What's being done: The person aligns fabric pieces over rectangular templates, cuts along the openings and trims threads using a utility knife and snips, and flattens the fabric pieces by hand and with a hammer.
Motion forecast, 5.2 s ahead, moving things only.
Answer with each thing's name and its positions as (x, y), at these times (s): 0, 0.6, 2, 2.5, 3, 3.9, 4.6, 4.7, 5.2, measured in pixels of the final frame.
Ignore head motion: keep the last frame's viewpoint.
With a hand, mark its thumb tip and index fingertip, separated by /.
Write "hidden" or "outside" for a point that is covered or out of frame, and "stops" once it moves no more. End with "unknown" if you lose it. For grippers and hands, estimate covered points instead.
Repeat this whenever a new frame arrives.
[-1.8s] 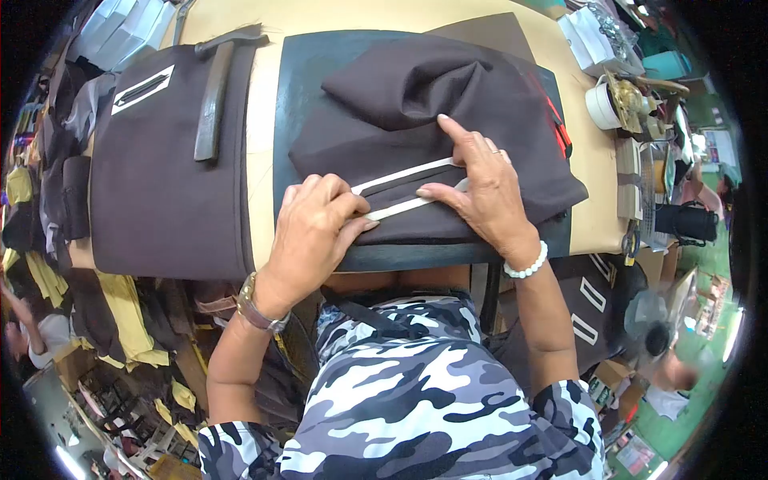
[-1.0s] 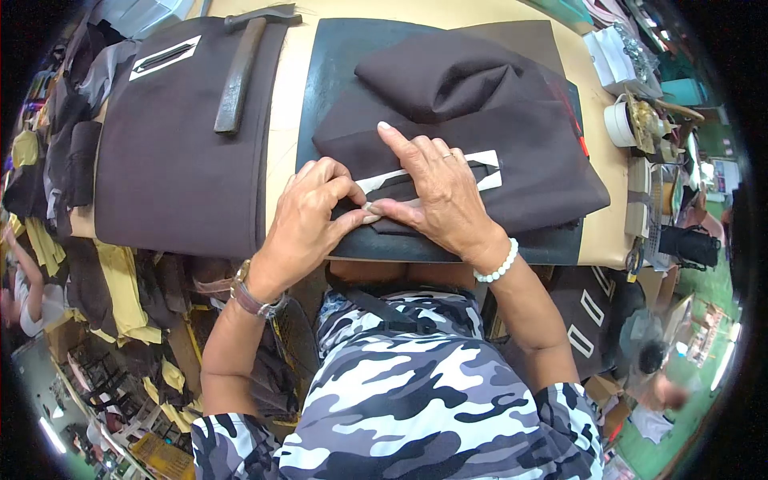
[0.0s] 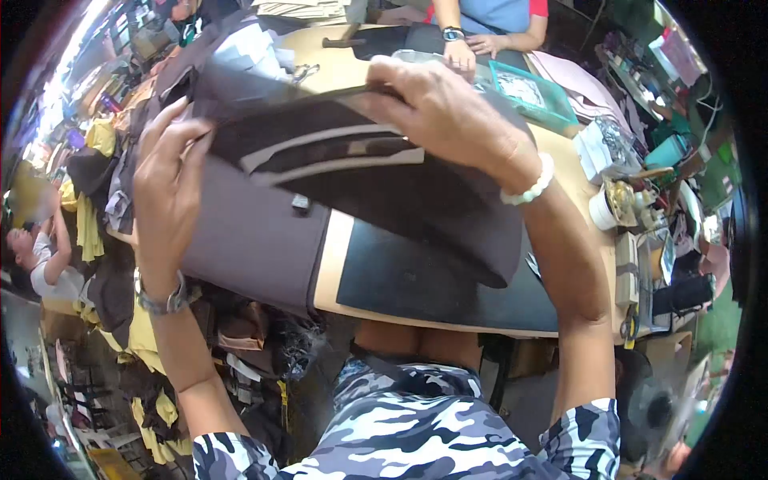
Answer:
dark brown fabric panel with white slot frame: (378, 174) (231, 360) (257, 203) (258, 205) (252, 204) (257, 195) stops
claw hammer with worn handle: (301, 202) (301, 202) hidden hidden hidden (314, 165) stops
left hand: (199, 142)/(198, 133) (99, 370)/(97, 365) (193, 140)/(187, 138) (246, 129)/(227, 125) (290, 128)/(269, 121) (292, 131)/(270, 125) (289, 133)/(266, 124) (288, 132)/(266, 120) (403, 167)/(405, 135)
right hand: (358, 121)/(371, 94) (247, 429)/(235, 420) (337, 130)/(340, 109) (341, 123)/(350, 106) (353, 132)/(348, 107) (342, 138)/(343, 132) (576, 440)/(576, 443) (598, 447)/(604, 447) (620, 334)/(627, 329)

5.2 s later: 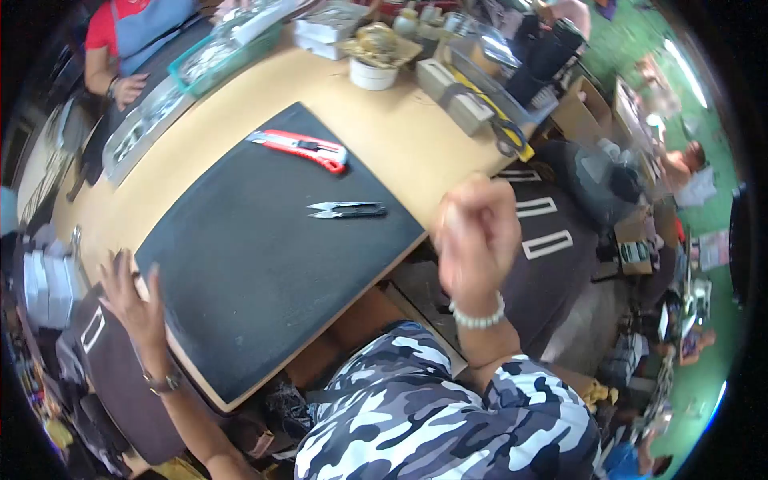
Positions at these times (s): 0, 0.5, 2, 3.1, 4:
dark brown fabric panel with white slot frame: (540, 276) (525, 288) (576, 292) (198, 422) (192, 333)
left hand: (149, 272)/(125, 252) (247, 287)/(222, 257) (464, 343)/(433, 242) (127, 479)/(123, 479) (165, 221)/(141, 200)
right hand: (465, 222)/(470, 208) (510, 247)/(522, 235) (434, 250)/(500, 197) (199, 443)/(186, 440) (287, 237)/(285, 203)

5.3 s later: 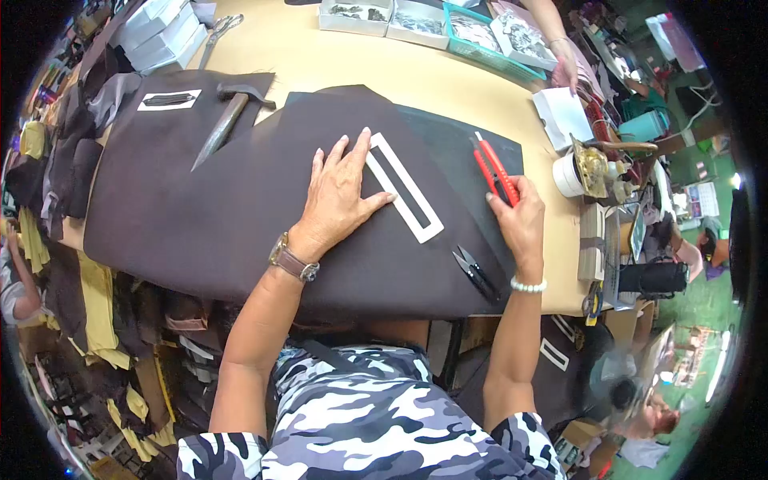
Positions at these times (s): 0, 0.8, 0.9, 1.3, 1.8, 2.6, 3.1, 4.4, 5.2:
dark brown fabric panel with white slot frame: (294, 216) (293, 214) (293, 214) (293, 214) (293, 214) (293, 214) (293, 214) (324, 224) (323, 253)
red utility knife: (496, 172) (403, 185) (403, 185) (396, 154) (400, 164) (427, 210) (449, 238) (504, 180) (504, 180)
black thread snips: (476, 274) (476, 274) (476, 274) (476, 274) (476, 274) hidden hidden (472, 237) (422, 245)
left hand: (390, 197)/(363, 131) (393, 203)/(359, 133) (393, 203)/(359, 133) (393, 204)/(359, 134) (392, 203)/(356, 132) (394, 204)/(357, 130) (393, 205)/(358, 131) (288, 123)/(277, 152) (370, 180)/(365, 185)
right hand: (489, 199)/(501, 180) (420, 211)/(411, 165) (420, 211)/(410, 164) (412, 165)/(398, 140) (420, 175)/(411, 160) (460, 238)/(435, 196) (478, 273)/(458, 229) (473, 248)/(474, 232) (431, 230)/(418, 221)

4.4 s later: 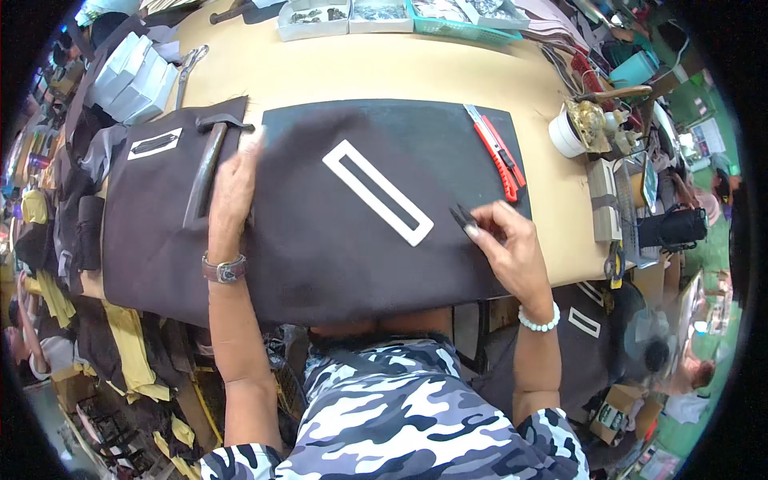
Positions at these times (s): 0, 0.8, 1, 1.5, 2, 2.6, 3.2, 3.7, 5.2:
dark brown fabric panel with white slot frame: (318, 234) (319, 264) (315, 265) (321, 265) (328, 259) (330, 268) (340, 281) (350, 295) (306, 212)
black thread snips: (467, 221) (414, 239) (407, 237) (407, 241) (408, 251) (412, 248) (461, 280) (454, 228) (429, 254)
left hand: (263, 145)/(260, 174) (348, 185)/(347, 189) (356, 189)/(363, 188) (373, 205)/(381, 208) (372, 203)/(383, 206) (379, 217)/(391, 222) (393, 218)/(402, 217) (402, 241)/(417, 233) (366, 191)/(371, 177)
right hand: (471, 231)/(469, 214) (421, 222)/(408, 214) (414, 225)/(413, 225) (410, 226)/(415, 230) (418, 246)/(419, 250) (424, 243)/(425, 244) (428, 264)/(435, 235) (418, 235)/(428, 229) (435, 230)/(421, 213)

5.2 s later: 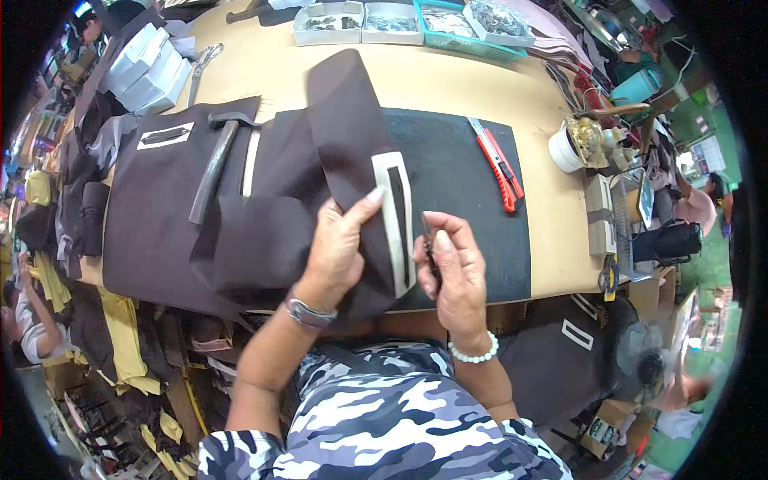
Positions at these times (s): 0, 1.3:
dark brown fabric panel with white slot frame: (314, 210) (293, 221)
black thread snips: (431, 254) (384, 253)
left hand: (374, 194)/(379, 181) (348, 211)/(354, 205)
right hand: (437, 233)/(424, 217) (396, 247)/(395, 240)

